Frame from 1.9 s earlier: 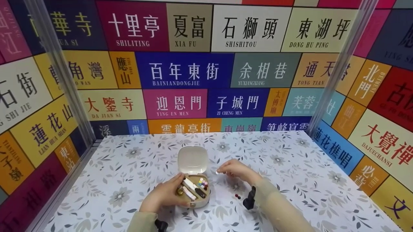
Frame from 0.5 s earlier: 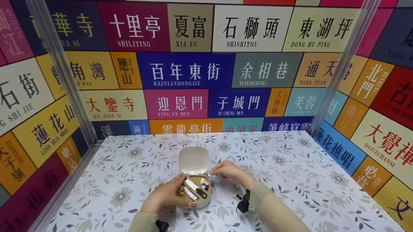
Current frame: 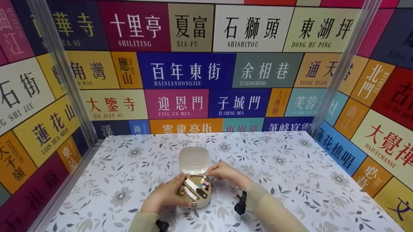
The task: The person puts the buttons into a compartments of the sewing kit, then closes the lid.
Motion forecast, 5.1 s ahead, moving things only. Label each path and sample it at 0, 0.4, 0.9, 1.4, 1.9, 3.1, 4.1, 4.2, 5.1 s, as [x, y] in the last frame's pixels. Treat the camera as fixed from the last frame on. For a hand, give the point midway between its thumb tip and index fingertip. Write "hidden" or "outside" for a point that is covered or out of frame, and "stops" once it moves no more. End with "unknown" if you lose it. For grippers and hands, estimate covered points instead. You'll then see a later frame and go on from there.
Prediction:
white button: [205, 176] [202, 178] [199, 179] [198, 180] [198, 181] hidden hidden hidden hidden
right hand: [210, 171] [207, 173] [203, 175] [203, 176] [203, 176] [217, 174] [242, 190] stops

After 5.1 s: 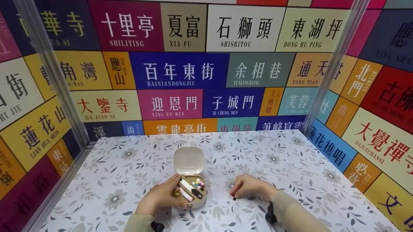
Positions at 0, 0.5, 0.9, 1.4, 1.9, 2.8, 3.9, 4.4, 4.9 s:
dark red button: [233, 195] [234, 195] [234, 193] [234, 193] [234, 189] [234, 176] [230, 172] [223, 172] [216, 174]
right hand: [237, 192] [238, 189] [237, 187] [237, 187] [237, 183] [237, 171] [233, 167] [226, 167] [219, 169]

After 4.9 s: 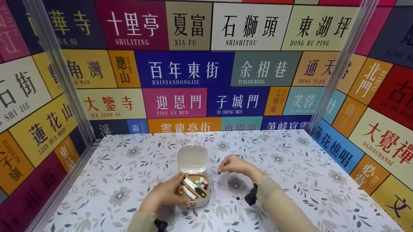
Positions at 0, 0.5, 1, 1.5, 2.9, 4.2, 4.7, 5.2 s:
dark red button: [219, 173] [212, 175] [206, 176] [202, 178] [199, 179] hidden hidden hidden
right hand: [223, 168] [215, 170] [210, 171] [206, 172] [202, 173] [229, 174] [240, 188] [241, 193]

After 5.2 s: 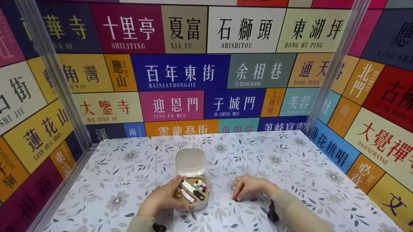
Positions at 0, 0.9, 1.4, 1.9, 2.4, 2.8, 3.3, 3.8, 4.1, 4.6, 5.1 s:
black button: [236, 200] [236, 201] [236, 203] [237, 203] [237, 203] [236, 199] [235, 192] [235, 185] [235, 182] stops
right hand: [240, 195] [240, 195] [241, 196] [240, 198] [240, 197] [239, 193] [238, 186] [237, 179] [237, 177] stops

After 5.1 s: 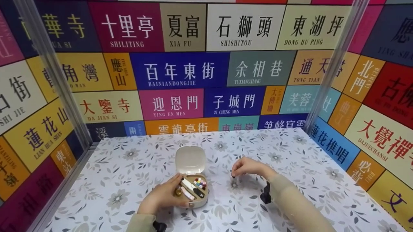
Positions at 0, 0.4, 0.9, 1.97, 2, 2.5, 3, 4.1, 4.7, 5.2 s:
black button: [234, 177] [230, 178] [224, 179] [207, 177] [206, 177] [201, 177] [197, 178] [194, 180] hidden hidden
right hand: [236, 172] [233, 174] [227, 174] [209, 172] [209, 172] [203, 171] [200, 171] [197, 174] [207, 171] [211, 174]

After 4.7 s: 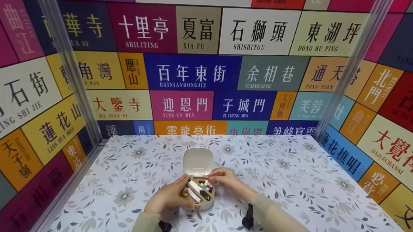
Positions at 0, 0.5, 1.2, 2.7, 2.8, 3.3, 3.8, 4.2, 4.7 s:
right hand: [215, 174] [219, 178] [214, 184] stops

